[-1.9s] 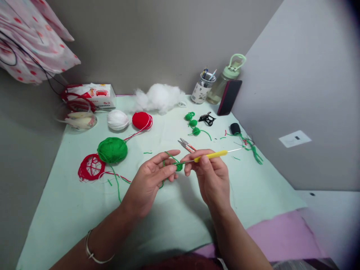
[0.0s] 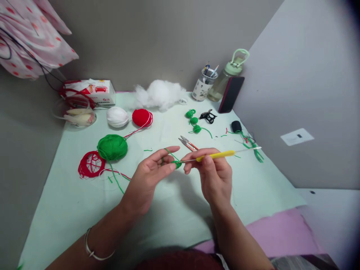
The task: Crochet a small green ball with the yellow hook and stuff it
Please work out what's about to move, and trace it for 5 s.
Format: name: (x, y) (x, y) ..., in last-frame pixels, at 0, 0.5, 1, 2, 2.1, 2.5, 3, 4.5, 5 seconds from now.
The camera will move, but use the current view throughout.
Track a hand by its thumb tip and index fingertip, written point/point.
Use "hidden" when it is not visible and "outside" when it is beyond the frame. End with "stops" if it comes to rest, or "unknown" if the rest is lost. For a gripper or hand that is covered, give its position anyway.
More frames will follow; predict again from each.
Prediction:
yellow crochet hook: (215, 156) (216, 176) (214, 163) (212, 159) (213, 159) (207, 158) (212, 153) (208, 158) (216, 159)
right hand: (205, 155)/(192, 158) (196, 170)/(185, 165) (199, 159)/(187, 159) (197, 158)/(187, 158) (197, 157)/(188, 157) (194, 156)/(185, 158) (205, 150)/(194, 157) (195, 157)/(187, 158) (205, 157)/(192, 158)

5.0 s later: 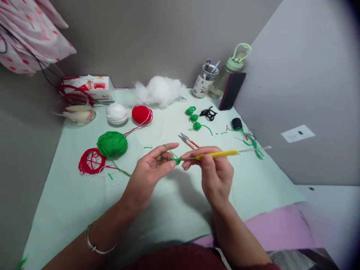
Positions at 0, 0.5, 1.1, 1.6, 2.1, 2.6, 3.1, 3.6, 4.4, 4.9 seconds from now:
yellow crochet hook: (216, 154) (219, 157) (217, 156) (212, 150) (202, 185) (207, 156) (211, 154) (209, 149) (188, 191) (206, 170)
right hand: (205, 153)/(192, 154) (204, 155)/(193, 154) (200, 155)/(192, 152) (203, 150)/(191, 153) (183, 168)/(172, 163) (194, 153)/(184, 153) (198, 152)/(189, 152) (202, 148)/(192, 154) (179, 171)/(171, 165) (184, 162)/(176, 157)

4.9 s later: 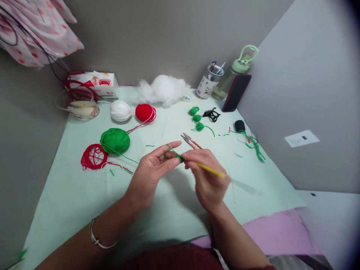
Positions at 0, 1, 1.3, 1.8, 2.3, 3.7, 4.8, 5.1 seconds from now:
yellow crochet hook: (210, 170) (214, 152) (215, 150) (218, 161) (219, 157) (202, 170) (219, 164) (210, 183)
right hand: (188, 161)/(180, 156) (204, 150)/(196, 152) (208, 147)/(197, 151) (204, 159)/(193, 156) (205, 154)/(195, 152) (186, 160)/(177, 154) (201, 161)/(190, 157) (190, 168)/(181, 161)

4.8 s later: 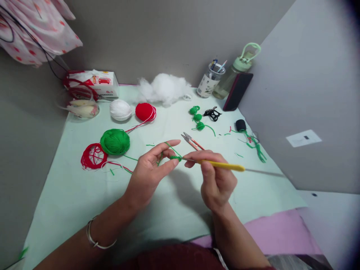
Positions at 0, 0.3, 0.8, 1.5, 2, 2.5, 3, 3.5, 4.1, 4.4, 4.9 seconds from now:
yellow crochet hook: (222, 165) (212, 183) (217, 161) (215, 157) (221, 155) (222, 166) (196, 192) (202, 181) (223, 160) (218, 152) (223, 164)
small green crochet piece: (177, 158) (179, 159) (180, 159) (181, 159) (178, 160) (176, 157) (179, 158) (178, 161) (201, 181) (186, 163) (178, 160)
left hand: (180, 157)/(180, 142) (181, 155)/(184, 145) (182, 157)/(184, 145) (182, 156)/(182, 140) (181, 157)/(180, 140) (180, 156)/(177, 141) (180, 154)/(180, 141) (183, 158)/(181, 141) (199, 172)/(204, 152) (187, 160)/(186, 147) (180, 158)/(180, 143)
right hand: (203, 161)/(191, 157) (192, 168)/(183, 161) (199, 156)/(190, 154) (203, 155)/(190, 152) (210, 151)/(197, 155) (203, 161)/(190, 160) (185, 169)/(176, 164) (186, 164)/(178, 158) (215, 161)/(206, 163) (207, 152)/(198, 155) (205, 160)/(194, 158)

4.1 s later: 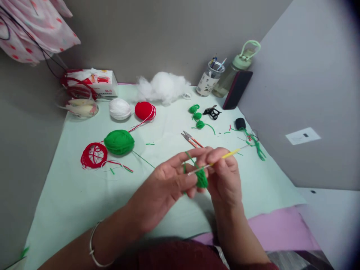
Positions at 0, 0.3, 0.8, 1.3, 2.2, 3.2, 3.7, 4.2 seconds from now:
yellow crochet hook: (223, 157) (218, 150) (223, 162) (223, 159) (216, 151) (216, 156) (211, 156) (221, 153)
small green crochet piece: (201, 178) (186, 161) (179, 158) (176, 154) (183, 158) (181, 158) (180, 160) (179, 157)
left hand: (199, 169)/(204, 151) (187, 159)/(186, 146) (180, 157)/(179, 142) (178, 151)/(179, 139) (183, 155)/(184, 142) (184, 156)/(182, 140) (185, 158)/(184, 142) (180, 155)/(181, 142)
right hand: (215, 159)/(206, 161) (207, 150)/(198, 153) (205, 158)/(194, 156) (206, 155)/(195, 152) (204, 150)/(192, 150) (196, 155)/(187, 151) (196, 154)/(188, 153) (210, 150)/(198, 152)

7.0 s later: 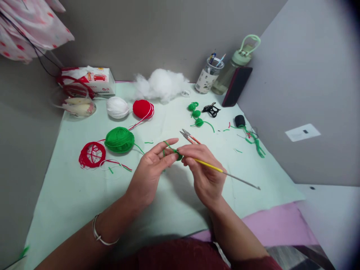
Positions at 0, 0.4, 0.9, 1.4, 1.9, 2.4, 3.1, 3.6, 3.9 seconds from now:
yellow crochet hook: (208, 165) (201, 182) (213, 148) (212, 174) (222, 163) (190, 188) (220, 152) (205, 174) (208, 154)
small green crochet piece: (179, 155) (181, 163) (180, 157) (174, 155) (176, 156) (178, 155) (174, 154) (179, 159) (178, 156)
left hand: (179, 152)/(178, 139) (182, 156)/(186, 145) (181, 155)/(184, 142) (176, 154)/(175, 137) (179, 154)/(178, 139) (181, 154)/(180, 139) (176, 151)/(178, 138) (179, 151)/(183, 142) (182, 154)/(182, 138)
right hand: (187, 157)/(178, 153) (186, 161)/(178, 156) (201, 147)/(191, 149) (191, 168)/(183, 159) (203, 159)/(193, 154) (183, 166)/(173, 161) (208, 149)/(197, 151) (188, 161)/(181, 155) (194, 150)/(185, 149)

